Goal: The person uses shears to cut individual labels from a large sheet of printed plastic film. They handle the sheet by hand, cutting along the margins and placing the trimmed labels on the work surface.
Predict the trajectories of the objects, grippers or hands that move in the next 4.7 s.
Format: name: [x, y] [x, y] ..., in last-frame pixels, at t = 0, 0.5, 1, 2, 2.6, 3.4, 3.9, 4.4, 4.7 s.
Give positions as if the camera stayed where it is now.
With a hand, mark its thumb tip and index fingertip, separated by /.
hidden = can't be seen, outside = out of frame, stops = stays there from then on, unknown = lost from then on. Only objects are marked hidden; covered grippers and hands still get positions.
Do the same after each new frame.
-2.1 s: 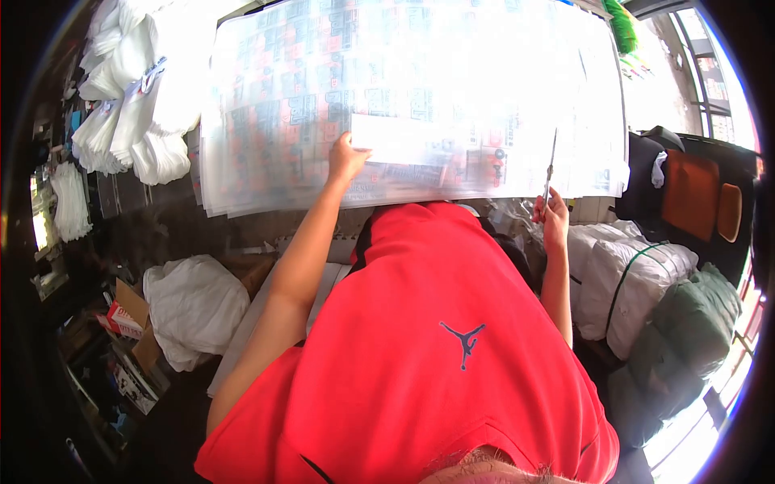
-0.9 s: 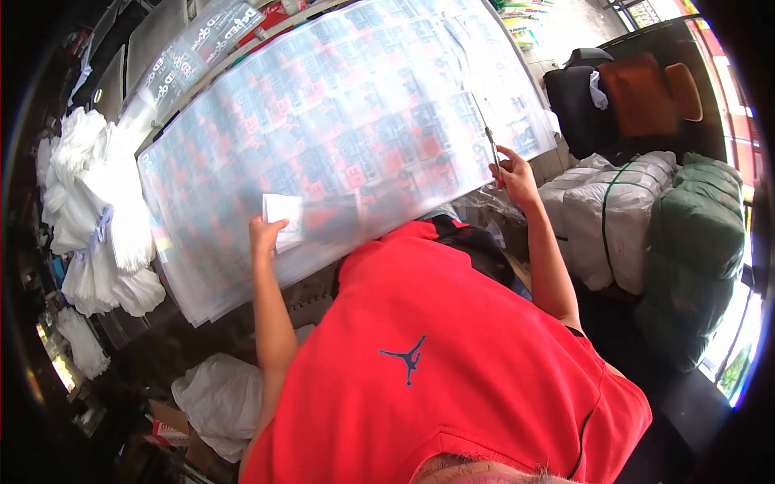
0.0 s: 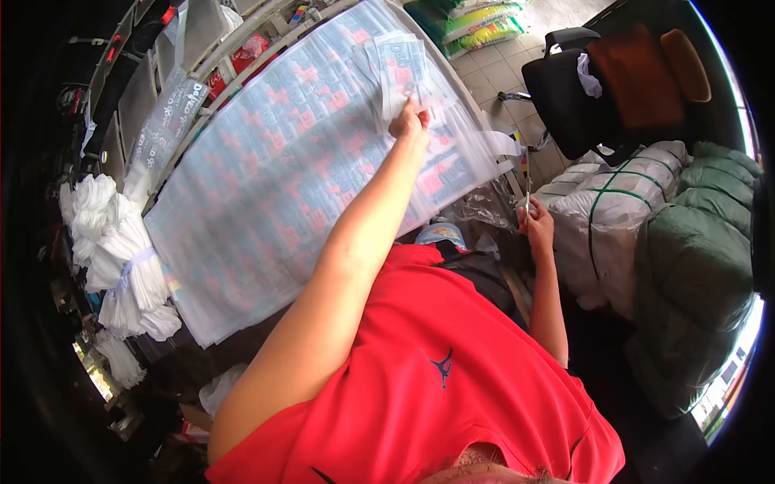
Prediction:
metal shears: [528, 188] [462, 138] [436, 139] stops
left hand: [407, 91]/[410, 99] [529, 393]/[527, 391] outside outside outside unknown
right hand: [523, 209]/[528, 193] [469, 178]/[470, 154] [447, 171]/[435, 160] [426, 317]/[426, 310] [457, 290]/[450, 288] [465, 302]/[480, 298] unknown

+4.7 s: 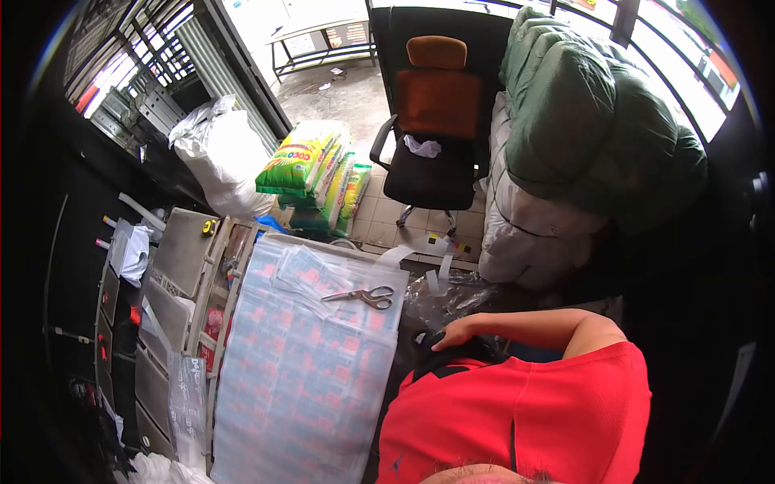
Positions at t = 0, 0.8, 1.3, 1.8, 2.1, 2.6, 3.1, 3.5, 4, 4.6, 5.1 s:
metal shears: [358, 294] [358, 294] [358, 294] [358, 294] [358, 294] [353, 293] [354, 292] [385, 347] [421, 386] [396, 386] [395, 387]
large printed plastic film sheet: [297, 375] [297, 375] [297, 375] [287, 438] [285, 428] [279, 437] [287, 432] [291, 428] stops
right hand: [432, 348]/[447, 335] [430, 360]/[437, 337] [425, 363]/[431, 341] [421, 359]/[431, 337] [400, 331]/[404, 321] [374, 301]/[372, 292] [374, 296]/[374, 291] [406, 356]/[412, 353] [422, 395]/[418, 384] [408, 400]/[403, 397] [407, 398]/[401, 396]

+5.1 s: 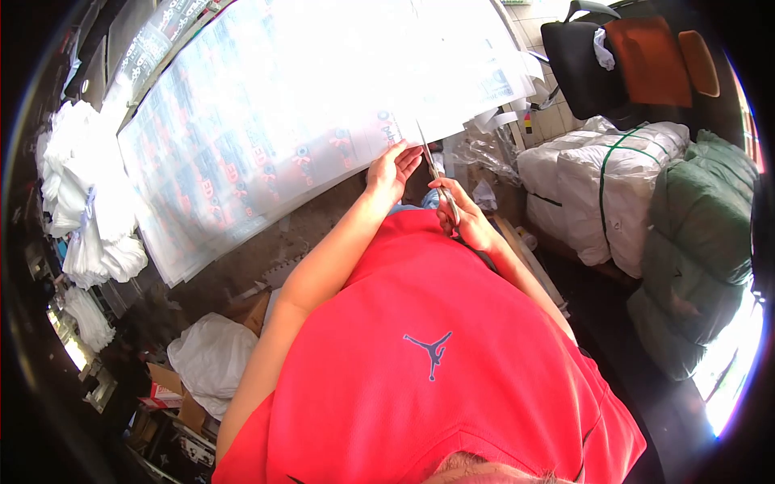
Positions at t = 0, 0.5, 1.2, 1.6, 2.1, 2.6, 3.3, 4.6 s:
metal shears: [432, 167] [433, 168] [430, 163] [427, 168] [425, 169] [424, 168] [424, 170] [416, 140]
large printed plastic film sheet: [285, 109] [287, 111] [286, 115] [286, 114] [283, 116] [280, 118] [282, 122] [260, 131]
right hand: [442, 195]/[432, 185] [440, 191]/[431, 179] [439, 191]/[429, 179] [435, 197]/[425, 182] [434, 199]/[424, 186] [434, 198]/[424, 183] [434, 208]/[425, 186] [417, 157]/[419, 136]

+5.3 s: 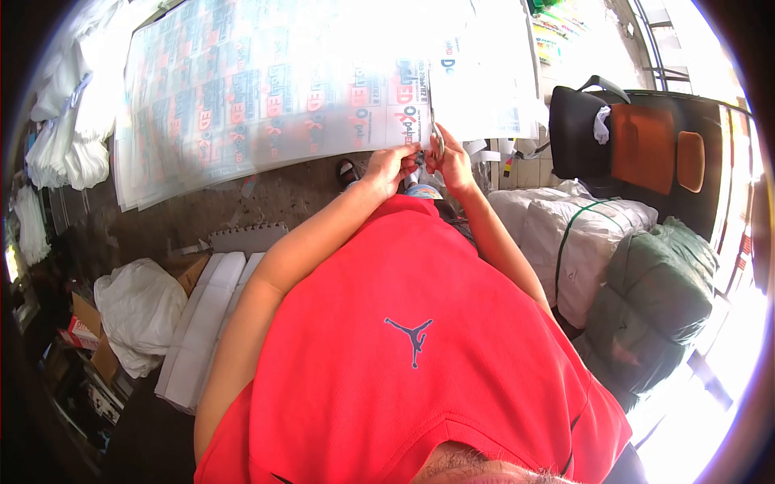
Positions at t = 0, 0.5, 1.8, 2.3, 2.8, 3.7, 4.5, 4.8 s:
metal shears: [434, 123] [434, 119] [433, 104] [433, 90] [434, 60] [435, 39] [434, 27] [434, 25]
large printed plastic film sheet: [285, 75] [282, 75] [280, 70] [281, 67] [284, 61] [271, 59] stops
left hand: [415, 142]/[417, 143] [415, 140]/[415, 142] [415, 143]/[416, 147] [414, 149]/[415, 154] stops
right hand: [435, 134]/[430, 121] [438, 130]/[431, 118] [429, 107]/[433, 98] [430, 95]/[434, 87] [433, 66]/[432, 59] [436, 46]/[433, 39] [438, 38]/[433, 26] [438, 35]/[432, 23]

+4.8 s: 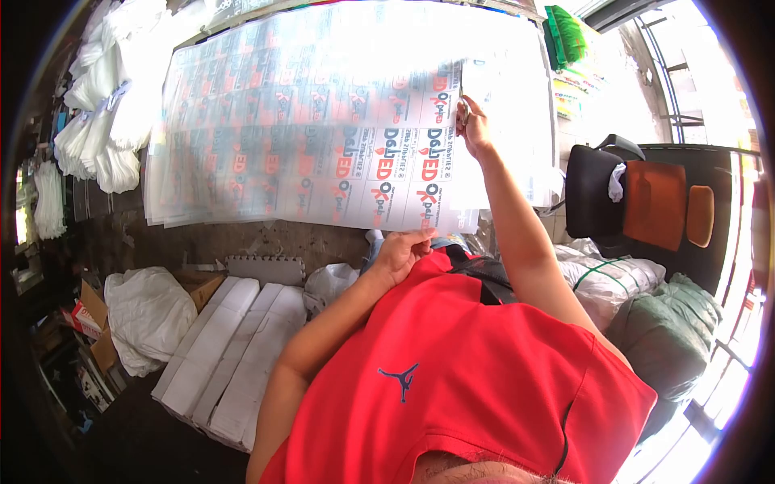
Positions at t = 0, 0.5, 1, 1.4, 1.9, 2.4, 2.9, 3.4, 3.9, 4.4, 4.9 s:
metal shears: [460, 96] [461, 88] [465, 77] [489, 63] [482, 231] [452, 273] [458, 281] [451, 265] [441, 248] stops
large printed plastic film sheet: [312, 121] [315, 121] [313, 116] [316, 113] [313, 115] [316, 127] [327, 130] [340, 131] [332, 139] [333, 138] [330, 133]
left hand: [430, 228]/[431, 230] [429, 228]/[432, 232] [429, 233]/[431, 235] [437, 221]/[438, 225] [407, 195]/[409, 196] [404, 185]/[404, 188] [388, 178]/[392, 182] [417, 204]/[415, 207] [431, 208]/[435, 210] [431, 213]/[433, 213] [420, 212]/[428, 215]
right hand: [464, 106]/[459, 93] [464, 99]/[461, 84] [467, 88]/[462, 74] [498, 80]/[494, 66] [507, 257]/[491, 238] [462, 301]/[460, 274] [460, 310]/[465, 279] [451, 285]/[450, 266] [439, 272]/[440, 253] [440, 273]/[439, 257] [436, 276]/[434, 258]

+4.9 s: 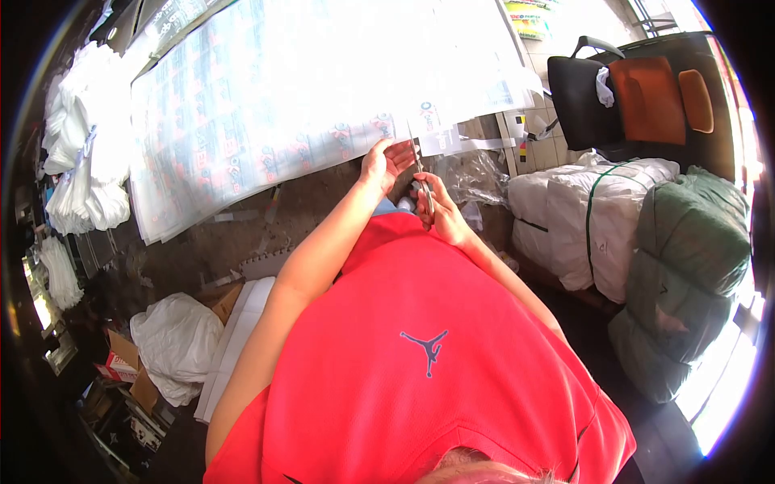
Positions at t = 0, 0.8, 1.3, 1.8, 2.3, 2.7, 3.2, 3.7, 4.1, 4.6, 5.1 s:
metal shears: [419, 162] [414, 165] [411, 155] [411, 140] [408, 124] [407, 115] [404, 110] [400, 99] [401, 87] [394, 47] [391, 36]
large printed plastic film sheet: [279, 87] [277, 93] [272, 96] [263, 97] [257, 97] [253, 98] [250, 95] [244, 94] [246, 90] [242, 81] [235, 85]
left hand: [391, 136]/[401, 138] [393, 140]/[400, 140] [395, 141]/[401, 141] [394, 142]/[397, 140] [392, 145]/[395, 143] [393, 147]/[398, 144] [390, 145]/[396, 144] [390, 146]/[391, 144] [388, 147]/[392, 147] [384, 142]/[388, 143] [375, 144]/[381, 145]
right hand: [423, 193]/[416, 176] [417, 194]/[411, 174] [415, 182]/[417, 164] [410, 158]/[412, 142] [410, 142]/[412, 129] [409, 133]/[409, 118] [407, 132]/[405, 111] [397, 109]/[403, 101] [398, 96]/[405, 87] [394, 54]/[396, 50] [389, 40]/[389, 39]

